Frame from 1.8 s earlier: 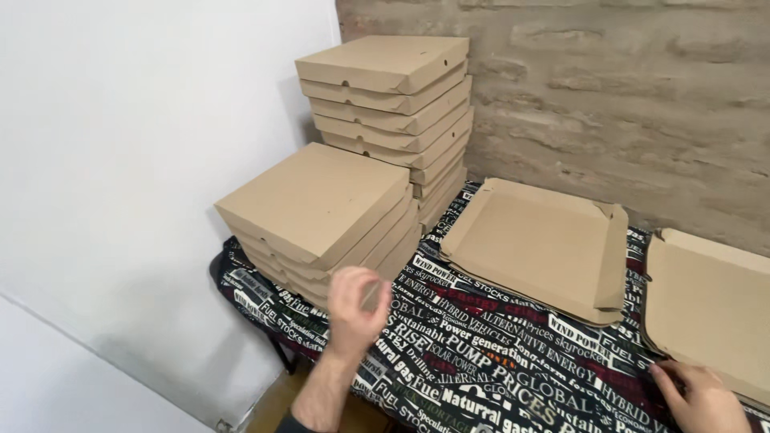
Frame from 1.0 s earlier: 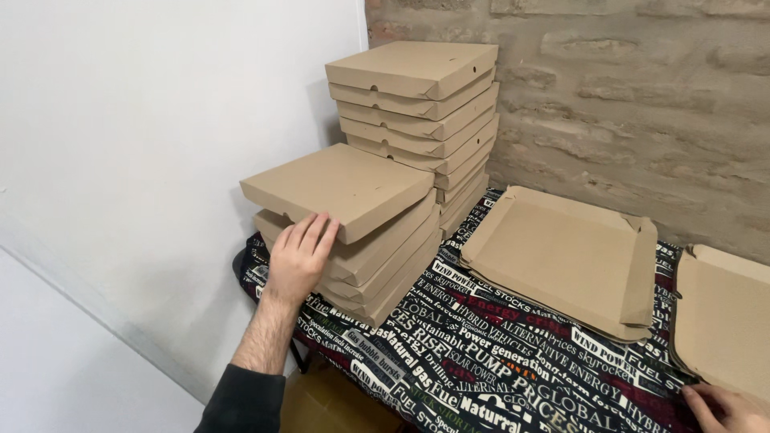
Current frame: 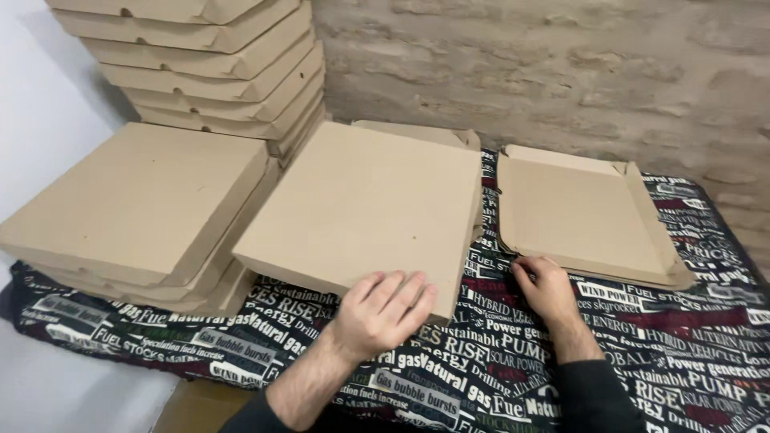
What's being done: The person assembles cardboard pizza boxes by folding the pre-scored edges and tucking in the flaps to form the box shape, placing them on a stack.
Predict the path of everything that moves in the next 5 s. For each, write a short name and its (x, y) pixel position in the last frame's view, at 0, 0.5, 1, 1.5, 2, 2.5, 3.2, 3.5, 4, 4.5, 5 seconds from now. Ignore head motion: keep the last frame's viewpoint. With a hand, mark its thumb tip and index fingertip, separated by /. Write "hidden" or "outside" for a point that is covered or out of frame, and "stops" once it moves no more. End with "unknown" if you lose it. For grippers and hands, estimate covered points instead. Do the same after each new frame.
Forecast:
cardboard pizza box lid: (367, 216) (435, 249) (439, 251) (443, 229) (636, 203) outside (673, 285) stops
cardboard pizza box base: hidden hidden hidden hidden (422, 258) (443, 261) (454, 261) (455, 230) (488, 203) (486, 193) (464, 220)
left hand: (430, 291)/(431, 288) (509, 365)/(497, 291) (362, 245)/(342, 234) (350, 222)/(337, 212) (412, 237)/(421, 209) (454, 350)/(480, 341) (452, 329)/(463, 336) (448, 305)/(450, 294) (458, 303)/(455, 295) (425, 266)/(393, 236) (374, 251)/(367, 232)
right hand: (514, 267)/(515, 262) (519, 266)/(519, 266) (516, 261)/(515, 274) (537, 238)/(536, 244) outside (688, 219)/(714, 181) (545, 240)/(532, 252) (536, 246)/(538, 241) (524, 249)/(536, 240) (522, 251)/(537, 240) (578, 246)/(546, 239)

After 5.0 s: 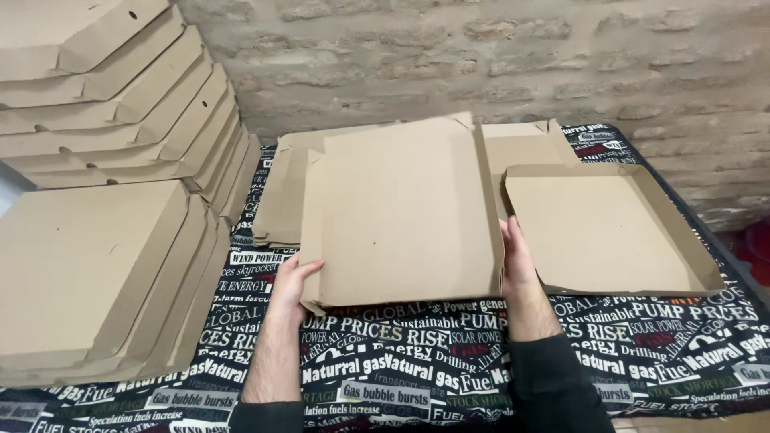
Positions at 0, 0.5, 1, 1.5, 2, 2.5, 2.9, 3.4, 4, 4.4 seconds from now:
cardboard pizza box base: (401, 214) (415, 206) (441, 190) (439, 182) (379, 158) (336, 188) (330, 177) (334, 177) stops
left hand: (323, 265)/(314, 247) (290, 251)/(304, 250) (400, 291)/(391, 284) (390, 286)/(386, 287) (313, 240)/(311, 244) (270, 263)/(260, 246) (265, 259)/(252, 244) (269, 259)/(263, 250) (308, 258)/(292, 244) (406, 285)/(401, 265)
right hand: (510, 214)/(482, 214) (496, 219)/(482, 216) (463, 233)/(468, 223) (460, 234)/(467, 222) (413, 219)/(415, 212) (355, 252)/(353, 242) (349, 222)/(343, 215) (353, 228)/(349, 222) (373, 285)/(372, 260) (648, 244)/(649, 234)

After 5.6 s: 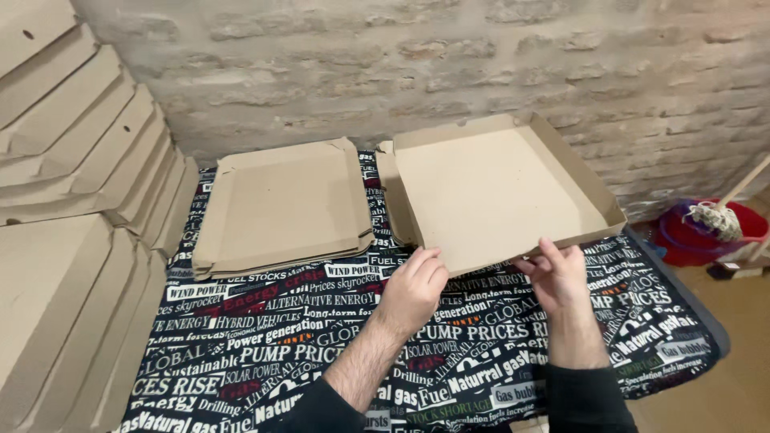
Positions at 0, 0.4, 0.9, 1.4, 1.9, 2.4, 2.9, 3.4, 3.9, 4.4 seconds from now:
cardboard pizza box lid: (496, 195) (435, 181) (415, 193) (414, 191) (386, 192) (386, 231) (406, 191) (406, 196) (386, 190) (410, 237)
left hand: (444, 272)/(444, 273) (397, 268)/(396, 261) (374, 281)/(366, 274) (342, 266)/(316, 255) (301, 265)/(296, 252) (267, 260)/(282, 252) (365, 293)/(346, 281) (367, 290)/(362, 287) (337, 274)/(313, 251) (316, 281)/(311, 261)
right hand: (543, 243)/(551, 230) (467, 224)/(471, 218) (436, 234)/(444, 229) (433, 239)/(442, 231) (518, 240)/(457, 204) (473, 219)/(457, 225) (441, 236)/(448, 228) (441, 237)/(447, 229) (447, 241)/(441, 221) (494, 228)/(475, 232)

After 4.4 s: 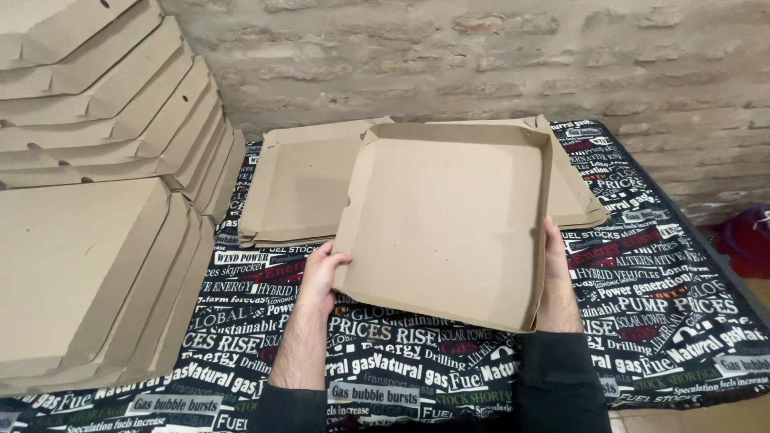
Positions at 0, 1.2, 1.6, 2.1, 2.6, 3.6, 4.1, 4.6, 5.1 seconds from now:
cardboard pizza box lid: (448, 220) (446, 182) (454, 183) (434, 177) (442, 224) (443, 183) (518, 152) (511, 186) (505, 174)
left hand: (351, 257)/(347, 238) (412, 279)/(402, 271) (398, 268)/(388, 269) (370, 253)/(349, 233) (347, 251)/(342, 239) (415, 279)/(410, 273) (412, 274)/(406, 262) (410, 275)/(407, 274) (411, 277)/(409, 277)
right hand: (540, 216)/(517, 220) (473, 224)/(478, 218) (492, 222)/(494, 218) (500, 231)/(481, 203) (545, 214)/(509, 211) (479, 224)/(486, 218) (566, 209)/(562, 194) (543, 216)/(554, 209) (526, 224)/(528, 224)

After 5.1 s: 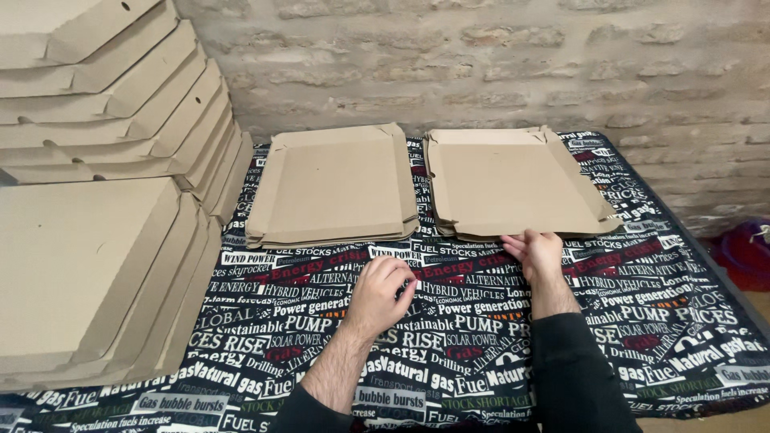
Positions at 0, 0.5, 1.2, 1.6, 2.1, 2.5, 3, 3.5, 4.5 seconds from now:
cardboard pizza box lid: (511, 180) (477, 192) stops
cardboard pizza box lid: (72, 268) (72, 268) (72, 268) (72, 268) (61, 262) (47, 258) (276, 247) (391, 262) (396, 237)
left hand: (415, 281)/(413, 281) (414, 282)/(412, 283) (370, 311)/(364, 314) (122, 349)/(90, 332) (79, 339)/(68, 328) (38, 335)/(49, 312) (353, 330)/(352, 326) (450, 366)/(444, 309) (297, 259)/(278, 245)
right hand: (527, 232)/(529, 231) (519, 232)/(525, 243) (527, 244)/(530, 263) (502, 232)/(513, 246) (499, 230)/(508, 248) (499, 229)/(508, 253) (476, 254)/(476, 260) (469, 250)/(470, 238) (482, 230)/(494, 215)

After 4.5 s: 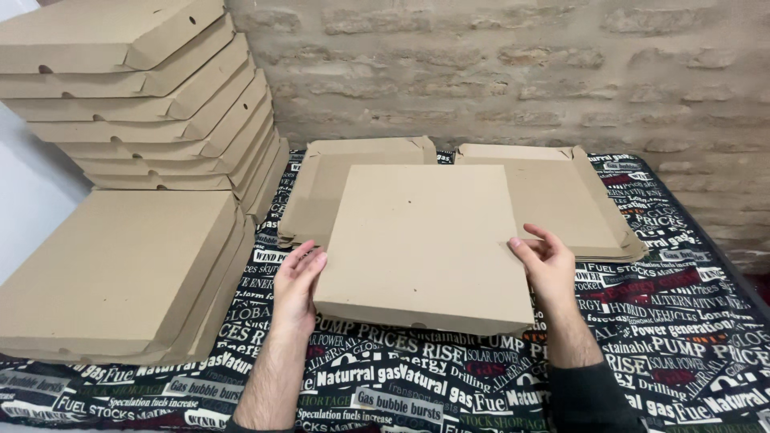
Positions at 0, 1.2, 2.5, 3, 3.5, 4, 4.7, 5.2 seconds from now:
cardboard pizza box lid: (422, 243) (667, 229) (640, 261) stops
cardboard pizza box base: hidden (422, 261) (459, 200) (454, 194) (461, 201) (444, 219) (460, 203) (460, 206)
left hand: (328, 257)/(310, 243) (419, 352)/(438, 335) (419, 292)/(414, 286) (413, 292)/(416, 285) (385, 266)/(374, 245) (359, 265)/(348, 241) (372, 267)/(349, 250) (422, 296)/(417, 291)
right hand: (509, 242)/(522, 228) (565, 236)/(564, 204) (485, 243)/(502, 237) (484, 246)/(503, 237) (487, 247)/(505, 238) (568, 246)/(512, 230) (520, 240)/(519, 236) (480, 250)/(490, 240)

